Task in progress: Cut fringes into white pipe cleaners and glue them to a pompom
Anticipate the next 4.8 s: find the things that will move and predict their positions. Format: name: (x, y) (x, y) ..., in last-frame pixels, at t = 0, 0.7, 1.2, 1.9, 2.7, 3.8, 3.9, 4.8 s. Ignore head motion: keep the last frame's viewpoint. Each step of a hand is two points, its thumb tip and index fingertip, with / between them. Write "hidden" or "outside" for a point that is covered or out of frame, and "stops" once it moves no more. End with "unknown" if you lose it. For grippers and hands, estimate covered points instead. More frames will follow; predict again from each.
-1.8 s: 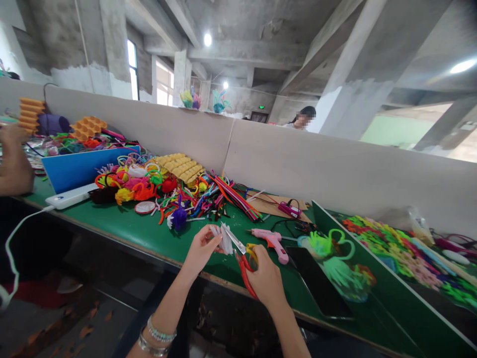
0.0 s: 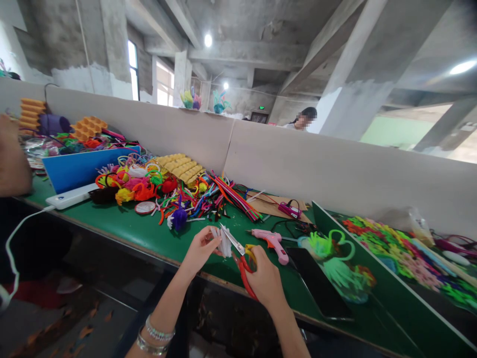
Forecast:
scissors with red and yellow handles: (244, 253) (244, 253) (244, 253) (244, 252) (250, 246) (258, 249) (257, 249) (247, 250)
left hand: (224, 236)/(222, 235) (224, 237)/(220, 235) (225, 238)/(222, 237) (225, 238)/(221, 238) (224, 238)/(220, 237) (218, 236)/(213, 225) (218, 236)/(213, 224) (220, 232)/(217, 224)
right hand: (241, 258)/(245, 253) (241, 258)/(245, 252) (241, 258)/(245, 252) (241, 258)/(247, 251) (248, 252)/(254, 249) (269, 257)/(262, 241) (269, 257)/(261, 242) (242, 256)/(250, 248)

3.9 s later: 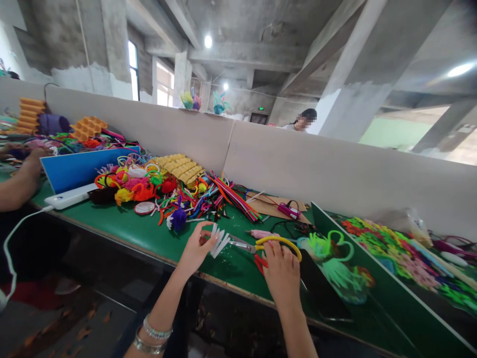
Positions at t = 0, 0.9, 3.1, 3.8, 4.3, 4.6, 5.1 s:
scissors with red and yellow handles: (257, 250) (247, 250) (263, 246) (262, 250) (267, 250) (271, 251) (244, 253)
bunch of short white pipe cleaners: (219, 241) (222, 239) (227, 253) (235, 260) (239, 256) (231, 245) (225, 236)
left hand: (218, 236)/(213, 225) (220, 233)/(217, 225) (229, 242)/(225, 232) (242, 275)/(243, 248) (236, 257)/(242, 260) (233, 243)/(234, 242) (226, 236)/(228, 233)
right hand: (269, 258)/(261, 243) (241, 256)/(249, 249) (252, 250)/(252, 253) (245, 251)/(250, 253) (249, 250)/(255, 253) (255, 249)/(262, 248) (242, 259)/(246, 249)

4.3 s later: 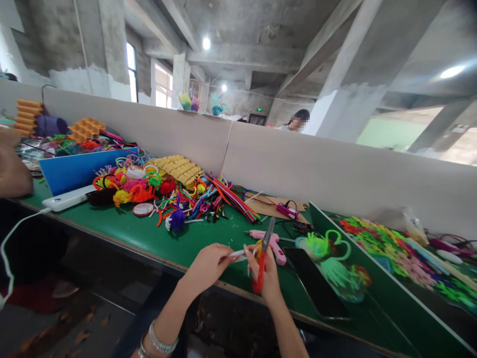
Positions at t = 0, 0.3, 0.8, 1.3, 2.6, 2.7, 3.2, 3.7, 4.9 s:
scissors with red and yellow handles: (264, 250) (268, 250) (242, 253) stops
bunch of short white pipe cleaners: (237, 256) (229, 245) (223, 236) stops
left hand: (234, 257)/(240, 260) (230, 243)/(232, 242) (223, 236)/(225, 233) (222, 236)/(222, 230) (224, 237)/(219, 235) (224, 236)/(219, 235) (223, 236)/(219, 236) (222, 236)/(218, 236) (223, 236)/(215, 236)
right hand: (246, 250)/(253, 252) (253, 248)/(260, 248) (240, 259)/(244, 249) stops

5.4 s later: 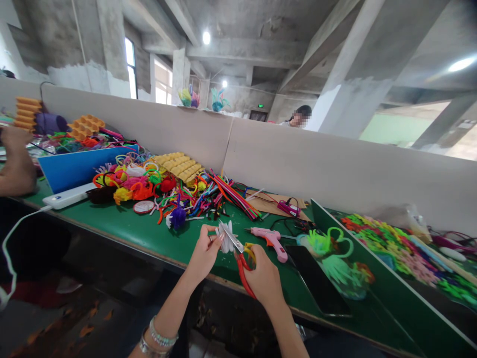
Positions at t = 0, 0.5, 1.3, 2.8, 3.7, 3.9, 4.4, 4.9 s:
scissors with red and yellow handles: (242, 250) (243, 249) (243, 250) (259, 243) (243, 248) stops
left hand: (225, 234)/(218, 233) (225, 234)/(218, 233) (224, 235)/(217, 234) (219, 231)/(214, 230) (223, 234)/(223, 233) (224, 236)/(228, 233) (226, 239)/(229, 234) (224, 235)/(221, 231)
right hand: (242, 256)/(245, 252) (242, 257)/(246, 253) (241, 255)/(244, 250) (253, 248)/(266, 239) (241, 255)/(247, 246) stops

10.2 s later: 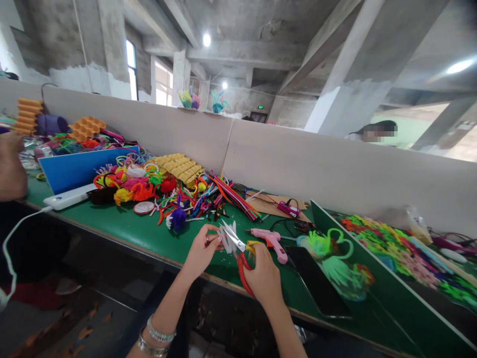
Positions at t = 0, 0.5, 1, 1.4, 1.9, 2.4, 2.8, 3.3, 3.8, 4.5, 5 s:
scissors with red and yellow handles: (243, 249) (241, 250) (240, 250) (239, 250) (239, 250) (242, 250) (240, 250) (239, 250) (238, 250) (241, 250) (258, 243)
right hand: (241, 254)/(247, 249) (240, 256)/(246, 252) (240, 257)/(244, 252) (239, 257)/(244, 253) (241, 257)/(244, 254) (241, 256)/(246, 251) (240, 256)/(245, 252) (239, 258)/(244, 251) (239, 259)/(242, 253) (238, 256)/(243, 252) (249, 249)/(259, 242)

